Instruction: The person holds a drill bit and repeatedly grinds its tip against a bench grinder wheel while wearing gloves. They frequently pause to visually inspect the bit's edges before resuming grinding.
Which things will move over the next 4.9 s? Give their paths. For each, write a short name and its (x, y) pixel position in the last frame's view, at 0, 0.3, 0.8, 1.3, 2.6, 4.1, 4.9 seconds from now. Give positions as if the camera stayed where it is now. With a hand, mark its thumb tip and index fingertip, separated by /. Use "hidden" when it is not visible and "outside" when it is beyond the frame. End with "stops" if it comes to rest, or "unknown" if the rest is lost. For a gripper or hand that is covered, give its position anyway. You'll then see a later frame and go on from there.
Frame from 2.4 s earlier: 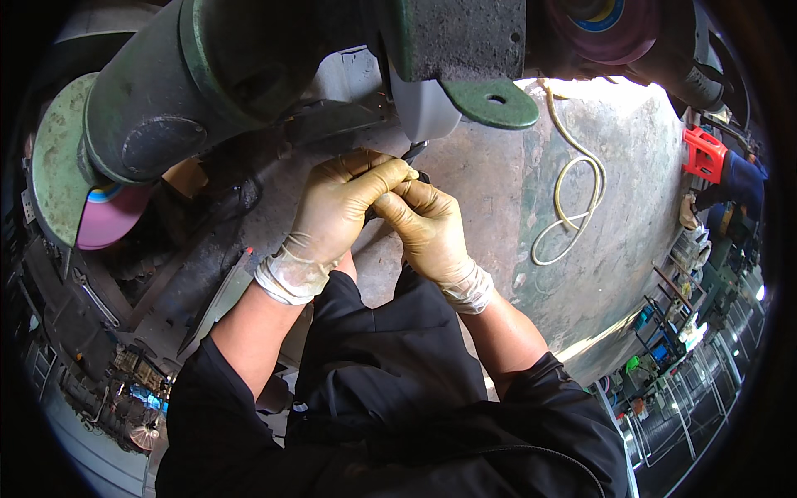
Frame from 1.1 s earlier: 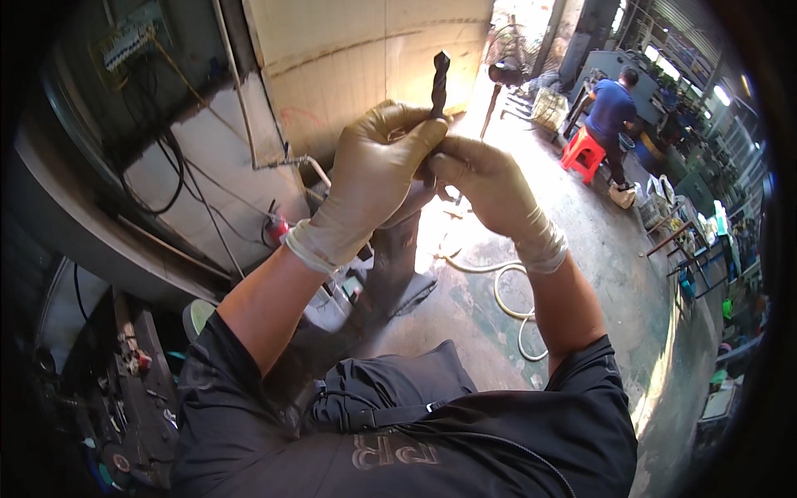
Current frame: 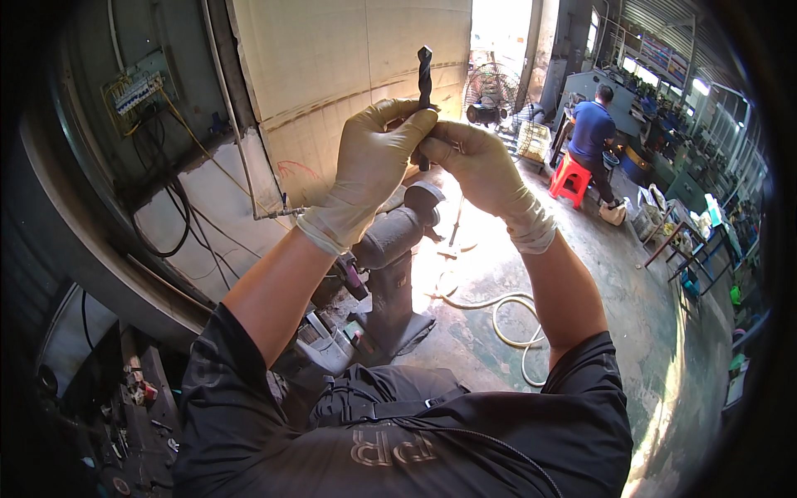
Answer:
right hand: (428, 143)/(415, 140) (423, 139)/(412, 135) (415, 140)/(416, 133) (421, 145)/(412, 135) (429, 148)/(414, 137) (419, 146)/(411, 136) (413, 147)/(424, 140)

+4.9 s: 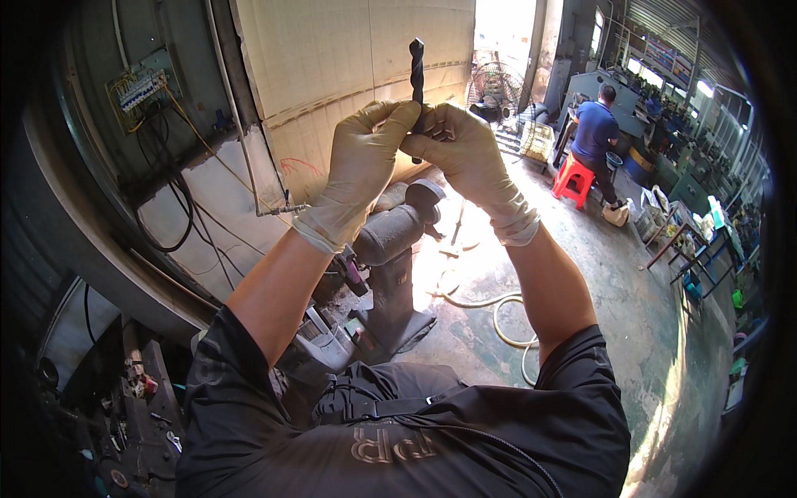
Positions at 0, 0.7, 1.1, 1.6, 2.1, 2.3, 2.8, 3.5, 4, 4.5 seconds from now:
black twist drill bit: (417, 101) (412, 118) (365, 312) (348, 368) (339, 372) (337, 374) (340, 374) (341, 363) (335, 354) (335, 354)
right hand: (408, 143)/(419, 136) (400, 161)/(413, 155) (366, 329)/(364, 326) (351, 369)/(347, 378) (339, 378)/(335, 385) (336, 380)/(332, 386) (339, 377)/(338, 384) (342, 365)/(337, 369) (333, 358)/(334, 353) (334, 359)/(333, 353)

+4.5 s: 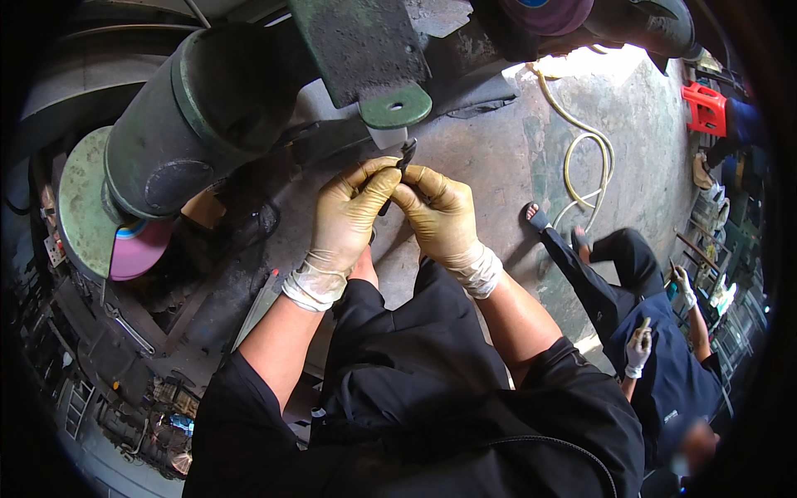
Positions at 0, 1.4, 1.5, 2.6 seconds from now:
black twist drill bit: (396, 177) (406, 219) (406, 226) (491, 338)
right hand: (390, 192)/(391, 170) (399, 227)/(403, 210) (406, 236)/(411, 220) (491, 348)/(493, 344)

